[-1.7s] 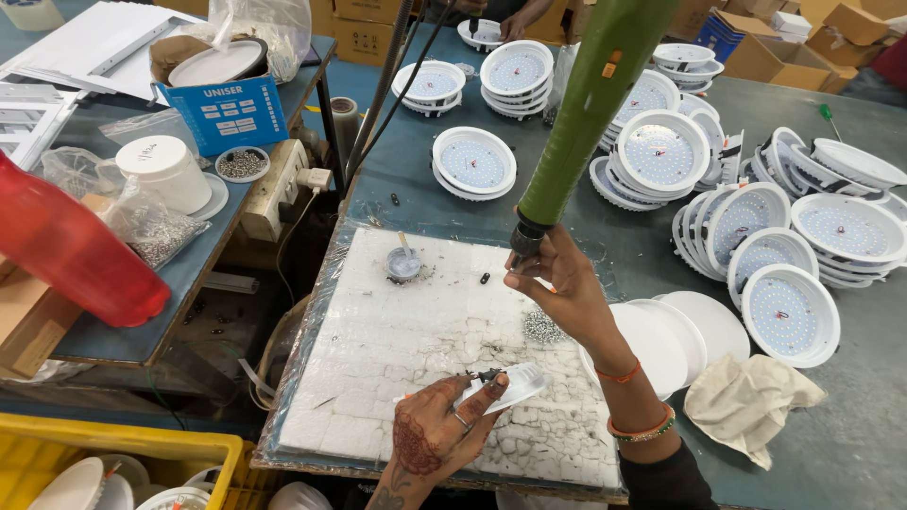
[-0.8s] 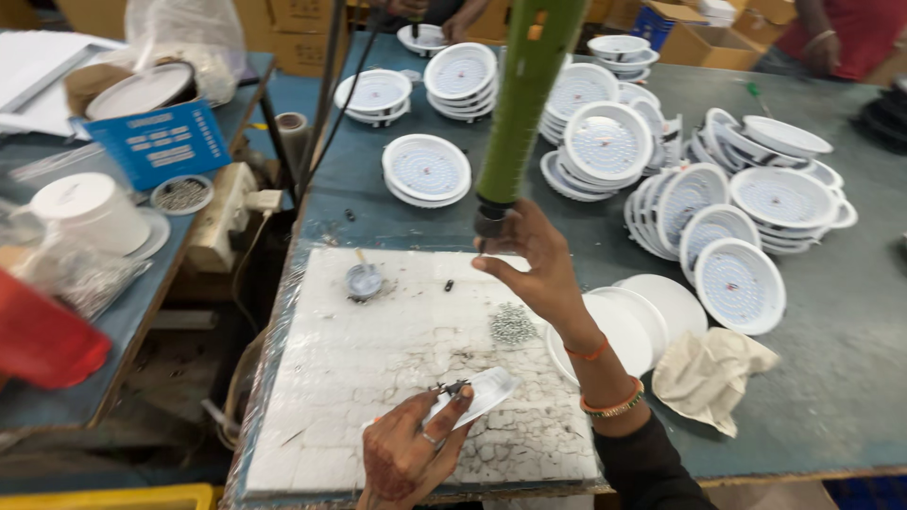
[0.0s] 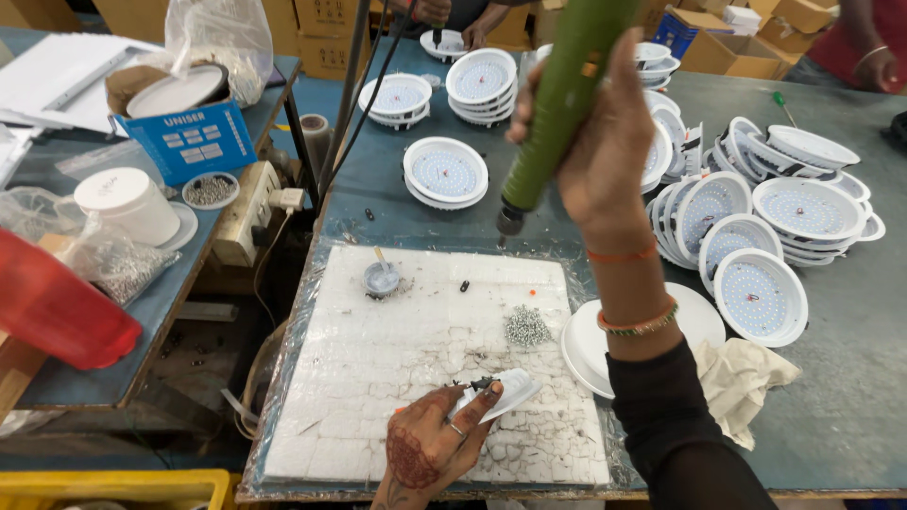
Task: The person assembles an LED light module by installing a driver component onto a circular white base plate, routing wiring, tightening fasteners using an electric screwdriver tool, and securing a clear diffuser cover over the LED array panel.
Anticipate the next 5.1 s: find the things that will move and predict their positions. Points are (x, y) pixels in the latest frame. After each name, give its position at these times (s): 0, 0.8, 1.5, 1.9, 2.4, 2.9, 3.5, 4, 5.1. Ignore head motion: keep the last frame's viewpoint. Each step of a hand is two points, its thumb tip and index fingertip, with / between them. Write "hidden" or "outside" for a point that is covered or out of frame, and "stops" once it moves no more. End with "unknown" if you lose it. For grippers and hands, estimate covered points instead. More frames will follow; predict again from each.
green electric screwdriver: (564, 96) (618, 355) (612, 438) (619, 430) (638, 476) (664, 465) (716, 442) outside outside
assembled round white LED light: (493, 397) (461, 433) (453, 456) (454, 457) (452, 466) (460, 455) (468, 432) (428, 390) (422, 494)
left hand: (486, 420)/(496, 383) (472, 462)/(481, 427) (462, 475)/(474, 443) (468, 476)/(480, 444) (465, 482)/(480, 448) (483, 474)/(492, 431) (492, 452)/(496, 412) (396, 389)/(307, 359) outside/(407, 442)
right hand: (644, 50)/(546, 83) (806, 372)/(603, 331) (863, 407)/(616, 367) (884, 410)/(628, 364) outside/(643, 389) outside/(650, 387) (829, 415)/(617, 376) (539, 400)/(530, 352) outside/(416, 446)

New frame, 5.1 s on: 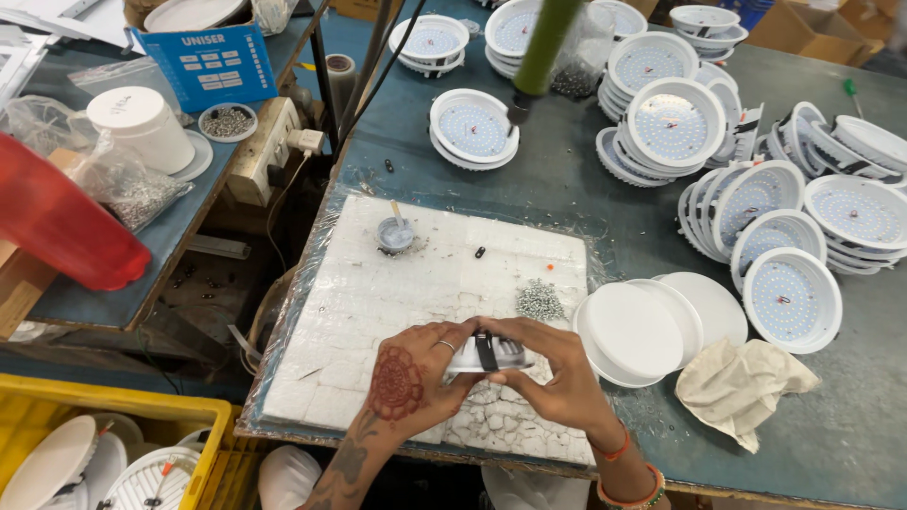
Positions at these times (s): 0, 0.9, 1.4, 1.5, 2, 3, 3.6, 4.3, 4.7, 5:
green electric screwdriver: (544, 50) (544, 50) (544, 50) (544, 50) (544, 50) (544, 50) (544, 50) outside outside outside
assembled round white LED light: (482, 354) (435, 393) (428, 401) (435, 397) (463, 399) (456, 384) (456, 378) (456, 382) stops
left hand: (481, 378)/(470, 326) (451, 415)/(456, 347) (440, 425)/(454, 381) (446, 419)/(457, 378) (453, 419)/(469, 383) (455, 404)/(463, 362) (457, 400)/(462, 356) (463, 407)/(467, 364) stops
right hand: (488, 381)/(483, 322) (481, 377)/(466, 369) (466, 379)/(458, 385) (472, 376)/(461, 381) (527, 287)/(519, 280) (523, 198)/(517, 182) (523, 160)/(530, 133) (515, 243)/(509, 225) (487, 283)/(479, 264) (500, 267)/(494, 254)

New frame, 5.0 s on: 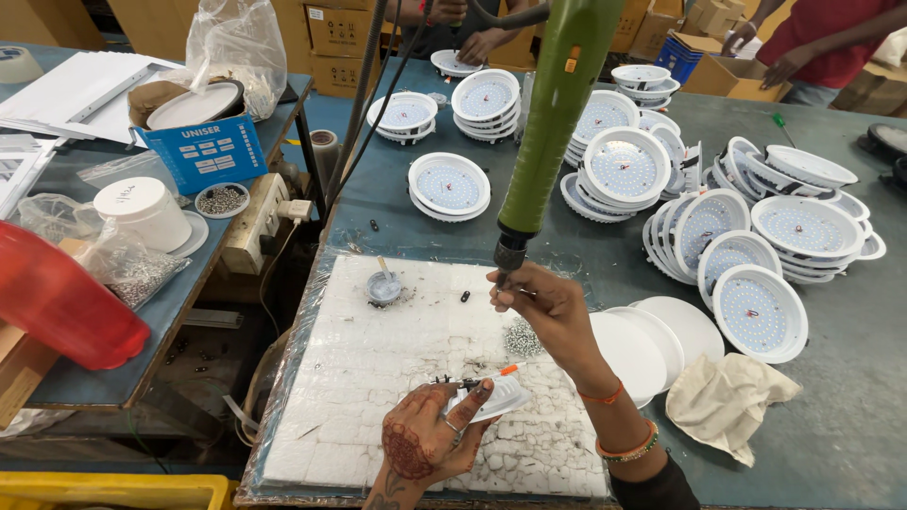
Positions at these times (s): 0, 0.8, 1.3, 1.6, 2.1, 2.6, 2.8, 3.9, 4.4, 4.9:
green electric screwdriver: (556, 113) (524, 96) (614, 165) (624, 275) (578, 294) (560, 291) (535, 294) hidden hidden (564, 286)
assembled round white LED light: (482, 398) (481, 396) (475, 394) (471, 395) (465, 392) (468, 392) (467, 391) outside outside outside
left hand: (484, 420)/(486, 380) (485, 416)/(488, 375) (482, 412)/(482, 372) (487, 418)/(491, 378) (486, 405)/(481, 365) (487, 410)/(485, 370) (489, 409)/(486, 370) outside outside outside
right hand: (504, 296)/(498, 287) (552, 130)/(510, 114) (682, 189)/(568, 196) (742, 296)/(598, 303) (706, 327)/(577, 316) (693, 329)/(567, 320) (692, 344)/(564, 331) unknown

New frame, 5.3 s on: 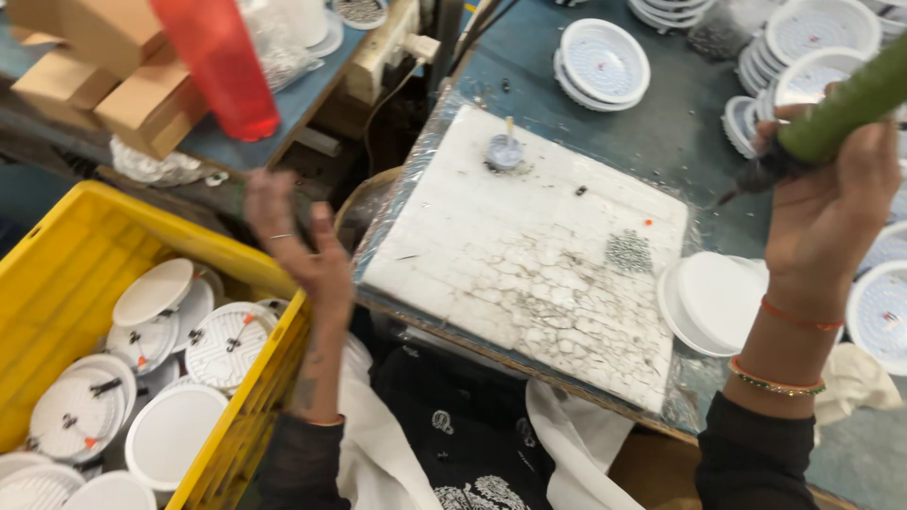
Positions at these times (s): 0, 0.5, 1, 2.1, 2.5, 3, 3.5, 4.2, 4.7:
green electric screwdriver: (850, 111) outside stops
round white LED panel housing: outside outside outside (742, 232) (556, 237) (545, 241) (558, 254) stops
round white diffuser cover: (720, 300) (720, 300) (720, 300) (720, 300) (720, 300) (723, 284) (736, 269) (588, 273) (567, 279)
left hand: (318, 210)/(283, 184) (530, 233)/(535, 225) (517, 237)/(524, 226) (522, 233)/(528, 219) (499, 215)/(495, 202) (505, 223)/(488, 196) (525, 224)/(515, 194) (555, 278)/(548, 241) (560, 296)/(514, 215)
right hand: (868, 148)/(831, 130) (752, 286)/(785, 273) (830, 212)/(863, 210) (733, 298)/(728, 284) (590, 294)/(584, 280) (667, 297)/(726, 271) (679, 293)/(741, 253) (582, 320)/(672, 256) (576, 341)/(612, 261)

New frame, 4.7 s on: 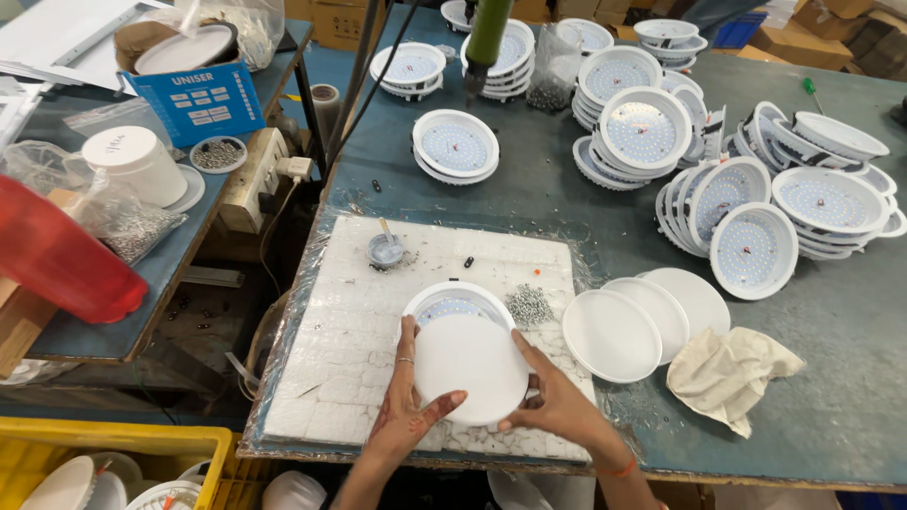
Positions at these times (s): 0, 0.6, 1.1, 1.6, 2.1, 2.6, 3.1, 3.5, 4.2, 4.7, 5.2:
round white LED panel housing: (458, 309) (458, 309) (458, 309) (458, 309) (463, 339) (464, 336) (476, 335) (491, 357) (480, 366) (468, 366) (472, 356)
round white diffuser cover: (469, 368) (467, 341) (465, 335) (465, 339) (463, 334) (464, 334) (475, 350) (493, 373) hidden hidden hidden
left hand: (464, 393)/(403, 318) (451, 393)/(404, 296) (456, 393)/(417, 299) (453, 403)/(441, 330) (459, 404)/(447, 330) (458, 377)/(425, 312) (457, 353)/(433, 325) (493, 379)/(474, 340) (482, 404)/(496, 342) (462, 423)/(488, 376) (468, 409)/(486, 363)
right hand: (499, 429)/(514, 329) (512, 374)/(505, 316) (504, 383)/(501, 309) (502, 390)/(498, 310) (502, 390)/(500, 311) (494, 370)/(510, 304) (498, 366)/(527, 328) (498, 379)/(520, 343) (514, 366)/(506, 372) (489, 372)/(495, 386) (495, 355)/(491, 369)

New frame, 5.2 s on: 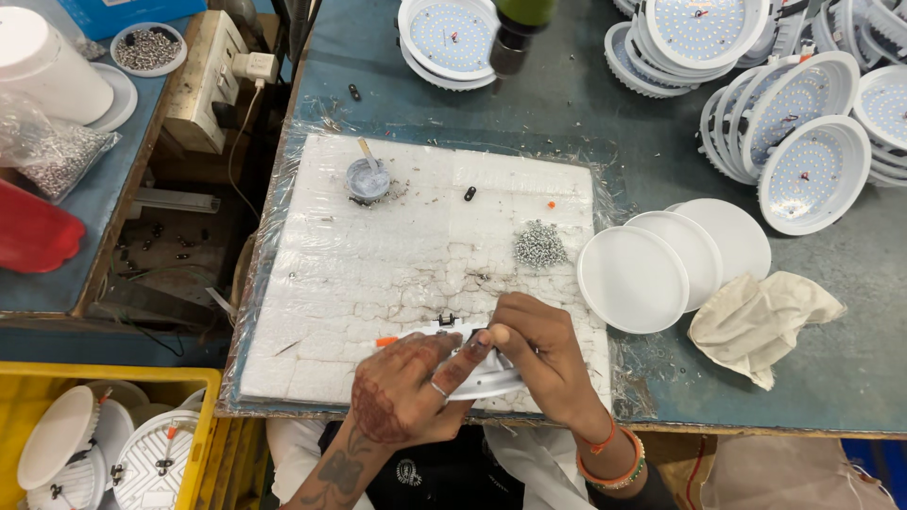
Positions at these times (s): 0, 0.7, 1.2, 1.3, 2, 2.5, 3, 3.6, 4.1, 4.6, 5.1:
left hand: (462, 379)/(483, 336) (474, 390)/(499, 370) (477, 385)/(502, 371) (478, 382)/(501, 370) (474, 378)/(491, 373) (478, 375)/(487, 365) (465, 392)/(488, 392) (467, 379)/(448, 358) (452, 373)/(454, 342) (452, 377)/(448, 338) (463, 366)/(455, 330)
right hand: (494, 329)/(489, 339) (489, 385)/(487, 343) (499, 384)/(492, 345) (497, 388)/(490, 344) (486, 386)/(478, 342) (475, 387)/(478, 336) (460, 404)/(471, 347) (471, 381)/(468, 337) (548, 226)/(539, 218) (535, 225)/(533, 223) (546, 163)/(554, 155)

